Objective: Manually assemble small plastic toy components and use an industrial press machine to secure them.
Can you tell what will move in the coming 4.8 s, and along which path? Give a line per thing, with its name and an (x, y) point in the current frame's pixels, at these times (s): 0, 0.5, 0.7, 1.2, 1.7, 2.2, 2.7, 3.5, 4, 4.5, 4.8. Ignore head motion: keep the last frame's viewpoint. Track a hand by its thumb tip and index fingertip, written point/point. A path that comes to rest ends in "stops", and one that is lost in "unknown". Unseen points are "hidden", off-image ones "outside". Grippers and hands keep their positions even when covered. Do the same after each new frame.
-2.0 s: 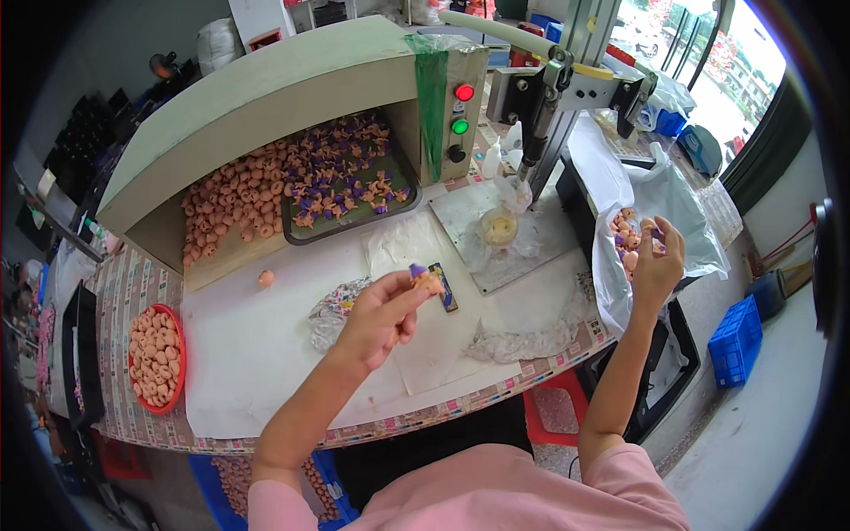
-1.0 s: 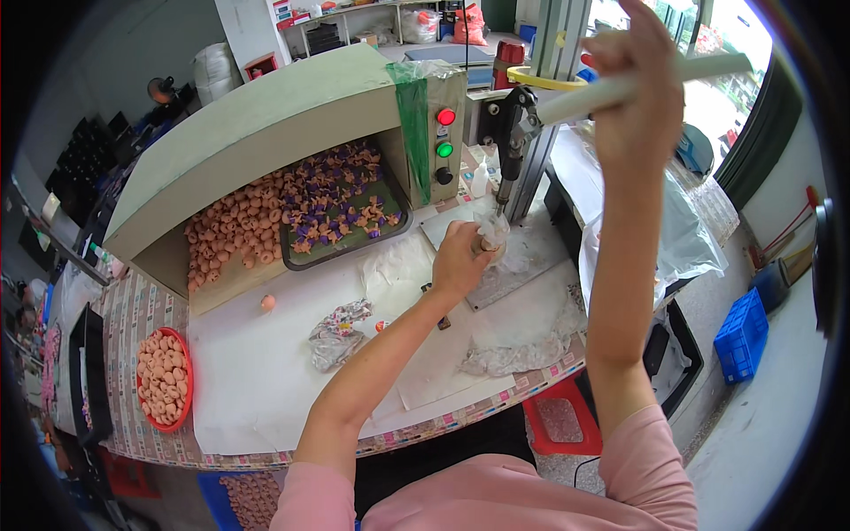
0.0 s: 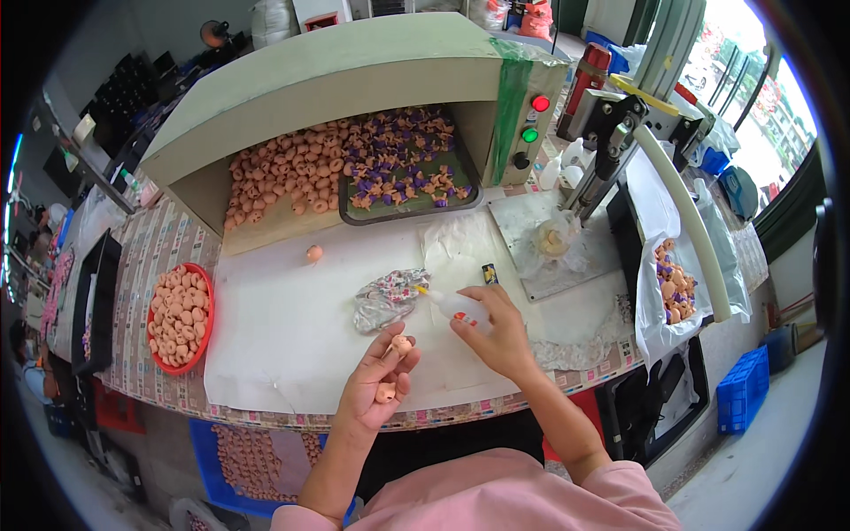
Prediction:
white glue bottle with yellow nozzle: (460, 309) (506, 352) (510, 360) (498, 366) (496, 363) (506, 372) (503, 371) (438, 316) (437, 306) stops
peach doll head: (401, 345) (432, 351) (436, 355) (438, 353) (438, 351) (441, 351) (442, 349) (405, 347) (393, 359) (406, 358) (453, 361)
peach doll head: (385, 393) (409, 394) (412, 395) (415, 391) (414, 390) (418, 390) (418, 387) (389, 393) (379, 406) (389, 404) (430, 405)
purple doll body: hidden hidden hidden hidden hidden hidden hidden hidden hidden (413, 232) (475, 346)
left hand: (391, 352)/(396, 329) (422, 354)/(430, 336) (435, 360)/(437, 339) (428, 353)/(435, 342) (428, 354)/(437, 339) (435, 360)/(434, 341) (437, 362)/(432, 341) (386, 350)/(404, 337) (374, 353)/(399, 347) (387, 364)/(399, 342) (437, 366)/(448, 347)
right hand: (456, 325)/(461, 297) (490, 363)/(509, 341) (494, 373)/(515, 347) (481, 378)/(505, 350) (478, 372)/(498, 347) (491, 378)/(510, 357) (488, 377)/(507, 354) (431, 323)/(435, 298) (381, 196)/(370, 186) (417, 229)/(412, 219) (477, 349)/(472, 331)

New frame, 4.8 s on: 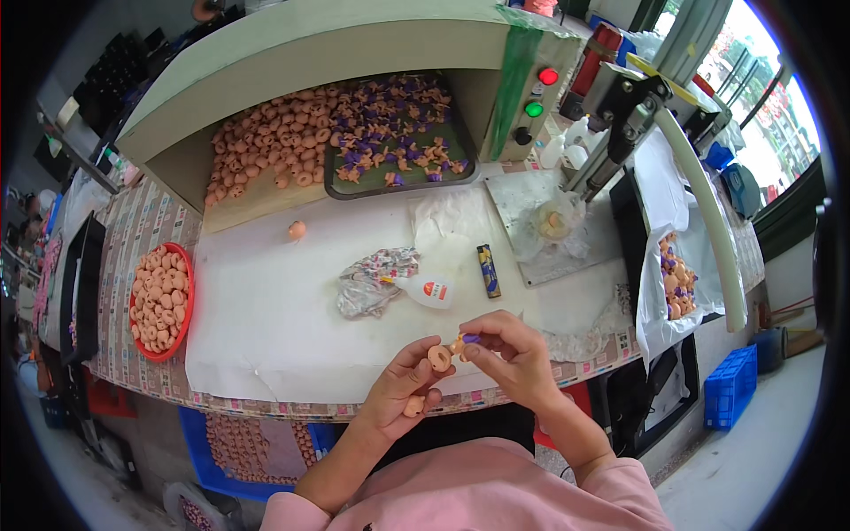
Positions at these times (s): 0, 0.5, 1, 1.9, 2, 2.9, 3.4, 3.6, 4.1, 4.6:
cream press lever handle: (709, 212) (709, 212) (709, 212) (709, 212) (709, 212) (709, 212) (624, 26) (703, 65) (709, 208) (709, 208)
white glue bottle with yellow nozzle: (426, 289) (426, 289) (426, 289) (426, 289) (426, 289) (426, 289) (426, 289) (426, 289) (426, 289) (443, 313)
peach doll head: (440, 357) (464, 377) (466, 385) (412, 360) (408, 357) (559, 221) (566, 221) (563, 221) (551, 220) (551, 220)
peach doll head: (413, 406) hidden hidden (396, 415) (393, 413) hidden hidden hidden (436, 265) (369, 354)
purple doll body: (465, 342) (499, 374) (494, 385) (414, 348) (411, 344) (571, 210) (578, 217) (572, 218) hidden hidden
left hand: (421, 364)/(434, 341) (467, 384)/(473, 363) (466, 383)/(472, 373) (416, 367)/(424, 350) (417, 364)/(424, 347) (578, 227)/(570, 216) (584, 231)/(578, 209) (575, 226)/(575, 204) (430, 232)/(435, 228) (352, 355)/(372, 337)
right hand: (467, 346)/(461, 326) (497, 384)/(494, 360) (486, 400)/(482, 373) (653, 182)/(657, 174) (634, 202)/(640, 191) (678, 288)/(683, 271) (689, 68)/(704, 40) unknown

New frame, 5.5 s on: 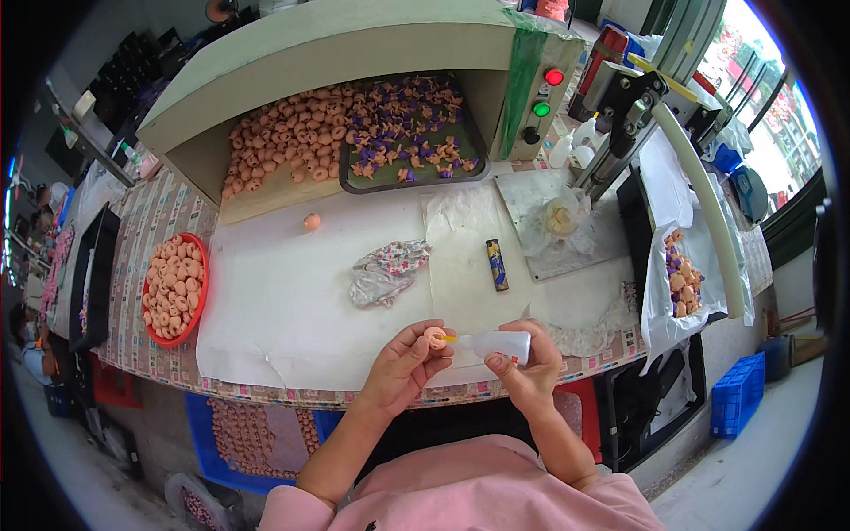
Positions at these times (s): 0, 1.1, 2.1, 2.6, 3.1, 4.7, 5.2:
cream press lever handle: (708, 202) (708, 202) (708, 202) (708, 202) (708, 202) (623, 18) (601, 27)
white glue bottle with yellow nozzle: (498, 346) (505, 352) (511, 331) (446, 281) stops
peach doll head: (436, 337) (438, 335) (439, 332) (368, 342) (355, 345) (459, 341) (474, 299)
purple doll body: hidden hidden hidden hidden (375, 161) (454, 322) (459, 282)
left hand: (423, 337)/(440, 323) (434, 349)/(433, 324) (427, 340)/(438, 322) (358, 341)/(386, 329) (348, 347)/(374, 332) (436, 343)/(450, 332) (454, 302)/(462, 291)
right hand: (484, 358)/(503, 332) (491, 360)/(511, 340) (495, 337)/(516, 316) (416, 242)/(416, 225) (386, 171)/(382, 167) (700, 36)/(695, 21) (592, 228)/(602, 216)

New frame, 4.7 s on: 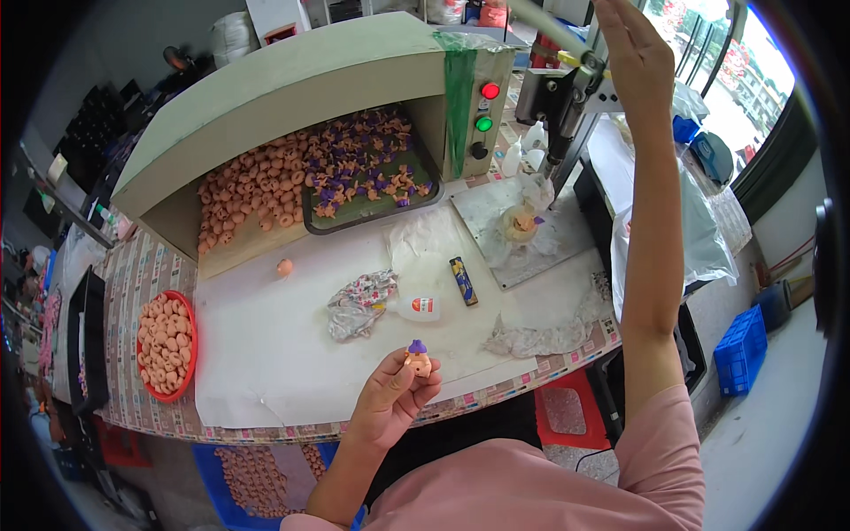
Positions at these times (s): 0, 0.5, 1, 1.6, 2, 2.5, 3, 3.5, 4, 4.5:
cream press lever handle: (545, 23) (525, 35) (525, 35) (529, 31) (680, 132) (656, 183) stops
white glue bottle with yellow nozzle: (416, 307) (416, 307) (416, 307) (416, 307) (416, 307) (416, 307) (416, 307) (416, 307) (418, 312) (455, 337)
peach doll head: (418, 365) (418, 330) (517, 233) (537, 225) (517, 221) (518, 229) stops
purple doll body: (417, 348) (414, 312) (513, 221) (534, 217) hidden hidden hidden hidden hidden hidden
handful of peach doll heads: hidden hidden hidden hidden hidden hidden (268, 215) (286, 280) (315, 357) (356, 383)
left hand: (403, 369)/(416, 357) (412, 331)/(420, 319) (526, 236)/(518, 235) (535, 229)/(530, 214) (516, 233)/(514, 214) (308, 249)/(273, 216) (294, 226)/(284, 204) (288, 288)/(289, 266) (299, 340)/(307, 310) (346, 360)/(355, 338)
right hand: (614, 26)/(609, 10) (542, 236)/(550, 222) (652, 231)/(658, 217) (586, 42)/(596, 10) (764, 147)/(737, 110) (620, 308)/(618, 280) (543, 340)/(538, 323) (533, 352)/(526, 346) (435, 326)/(429, 310) (433, 365)/(441, 333)

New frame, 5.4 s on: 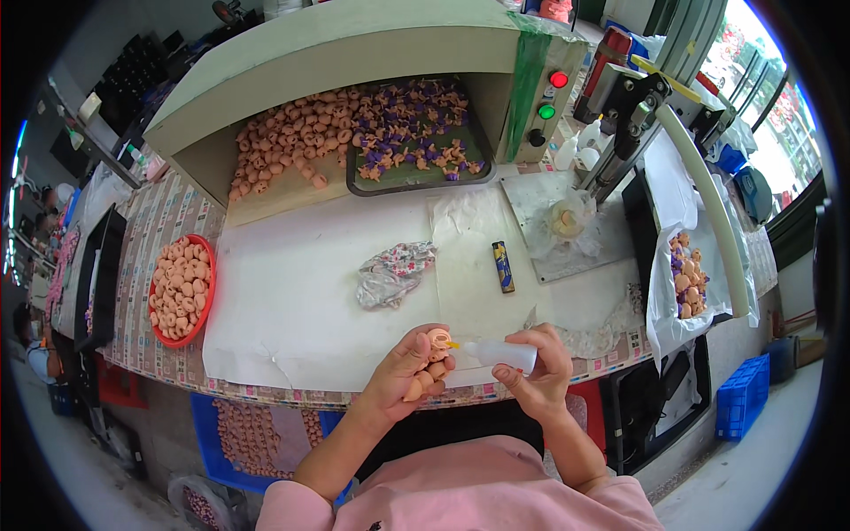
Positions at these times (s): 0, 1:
left hand: (417, 334)/(444, 330) (435, 346)/(445, 323)

